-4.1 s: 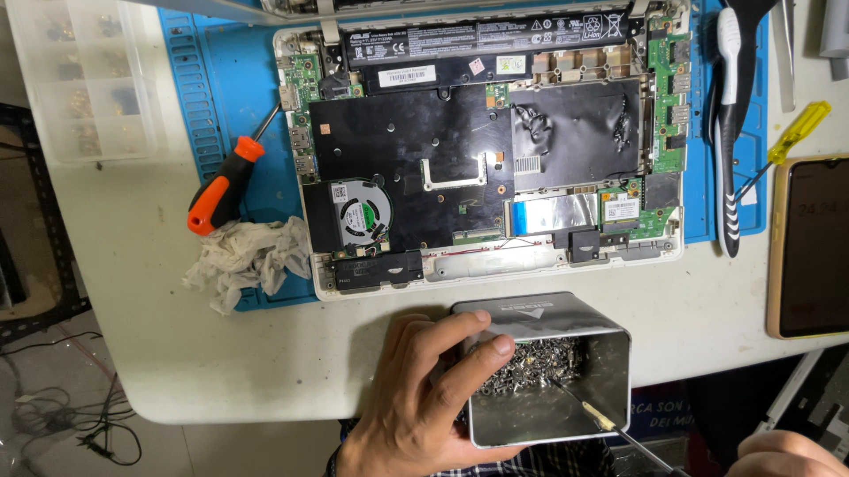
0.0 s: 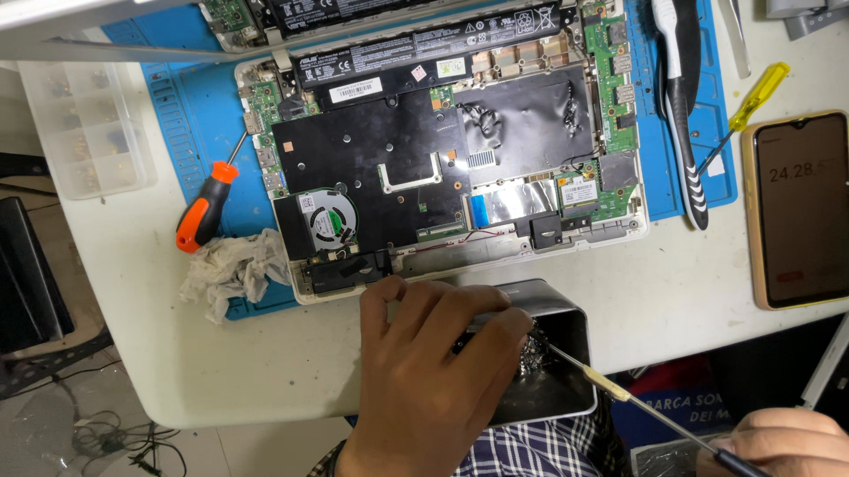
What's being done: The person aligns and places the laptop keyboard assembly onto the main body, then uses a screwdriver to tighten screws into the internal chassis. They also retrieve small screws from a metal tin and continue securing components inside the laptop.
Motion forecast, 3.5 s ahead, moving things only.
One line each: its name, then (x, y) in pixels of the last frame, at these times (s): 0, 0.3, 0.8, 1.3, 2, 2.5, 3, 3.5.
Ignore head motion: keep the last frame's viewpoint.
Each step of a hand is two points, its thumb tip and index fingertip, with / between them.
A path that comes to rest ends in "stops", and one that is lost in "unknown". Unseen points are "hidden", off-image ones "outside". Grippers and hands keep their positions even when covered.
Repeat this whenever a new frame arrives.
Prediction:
long precision screwdriver with dark handle and yellow tape on shaft: (677, 428) (686, 433) (693, 435) (734, 415) (805, 238) (772, 46) (772, 23) (776, 3)
left hand: (518, 316)/(521, 325) (535, 334)/(537, 336) (541, 330)/(533, 353) (554, 353)/(542, 326) (378, 347)/(362, 308) (366, 336)/(357, 307) (366, 333)/(362, 305) (366, 328)/(363, 307)
right hand: outside/(738, 466) (745, 467)/(739, 441) (732, 433)/(758, 449) (741, 429)/(792, 455) outside outside outside outside

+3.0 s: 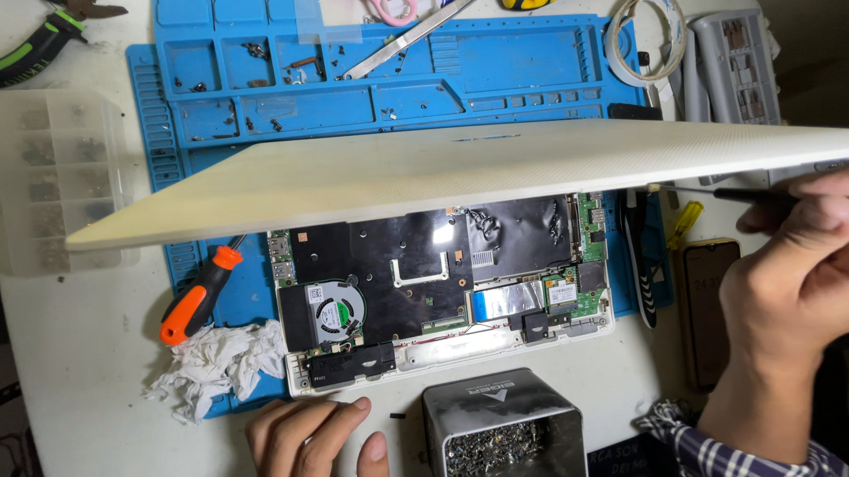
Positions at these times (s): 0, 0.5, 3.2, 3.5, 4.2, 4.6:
long precision screwdriver with dark handle and yellow tape on shaft: (706, 191) (705, 175) hidden outside outside outside
left hand: (370, 432)/(363, 400) (370, 427)/(363, 401) outside outside outside outside
right hand: (832, 196)/(785, 201) (822, 157)/(816, 158) unknown

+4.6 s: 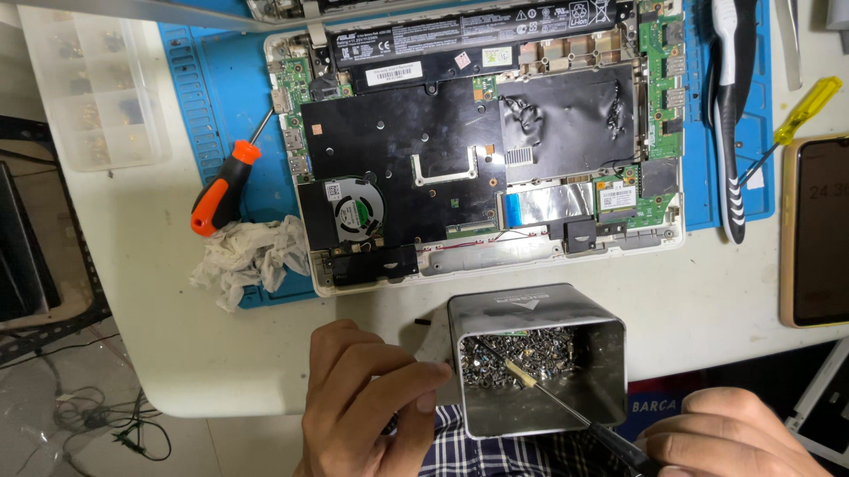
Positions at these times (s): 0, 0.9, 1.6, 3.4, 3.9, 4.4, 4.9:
long precision screwdriver with dark handle and yellow tape on shaft: (578, 416) (599, 419) (674, 442) (702, 411) (723, 392) (719, 388) (726, 398)
left hand: (427, 370)/(445, 377) (426, 379)/(442, 375) (505, 404)/(488, 347) (508, 400)/(477, 383) (525, 389)/(518, 381) (528, 387)/(531, 385) (528, 389)/(528, 387)
right hand: (645, 468)/(647, 457) (672, 463)/outside (728, 451)/outside (779, 397)/(775, 439) outside/(825, 405) outside/(826, 393) outside/(839, 408)

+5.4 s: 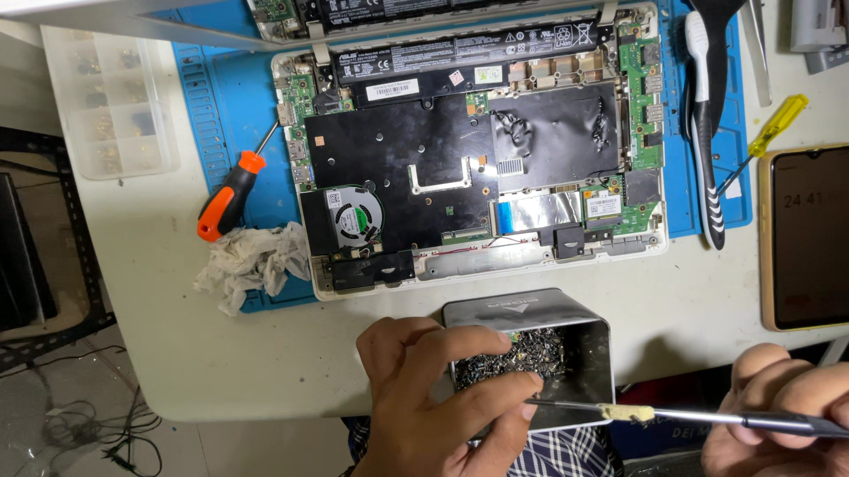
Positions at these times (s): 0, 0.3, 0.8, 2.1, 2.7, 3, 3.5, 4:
long precision screwdriver with dark handle and yellow tape on shaft: (714, 417) (732, 423) (737, 425) (807, 58) (817, 33) (823, 36) (821, 267) (740, 396)
left hand: (522, 386)/(530, 386) (525, 380)/(529, 383) (525, 383)/(540, 379) (414, 378)/(411, 339) (400, 344)/(399, 316) (397, 359)/(398, 331) (436, 343)/(436, 299) (482, 327)/(510, 324)
right hand: outside/(807, 440) (769, 415)/(816, 451) outside outside outside outside outside (788, 392)/(825, 401)

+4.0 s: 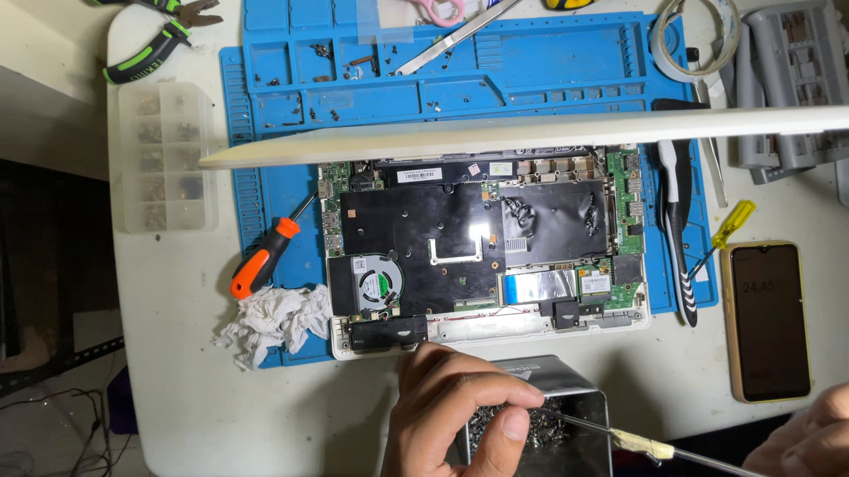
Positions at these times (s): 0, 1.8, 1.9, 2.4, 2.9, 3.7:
long precision screwdriver with dark handle and yellow tape on shaft: (723, 466) hidden (792, 307) (752, 204) (743, 193) (768, 180)
left hand: (520, 404)/(537, 399) (497, 421)/(484, 345) (456, 413)/(443, 353) (400, 431)/(401, 403) (393, 425)/(398, 404) (394, 422)/(396, 397)

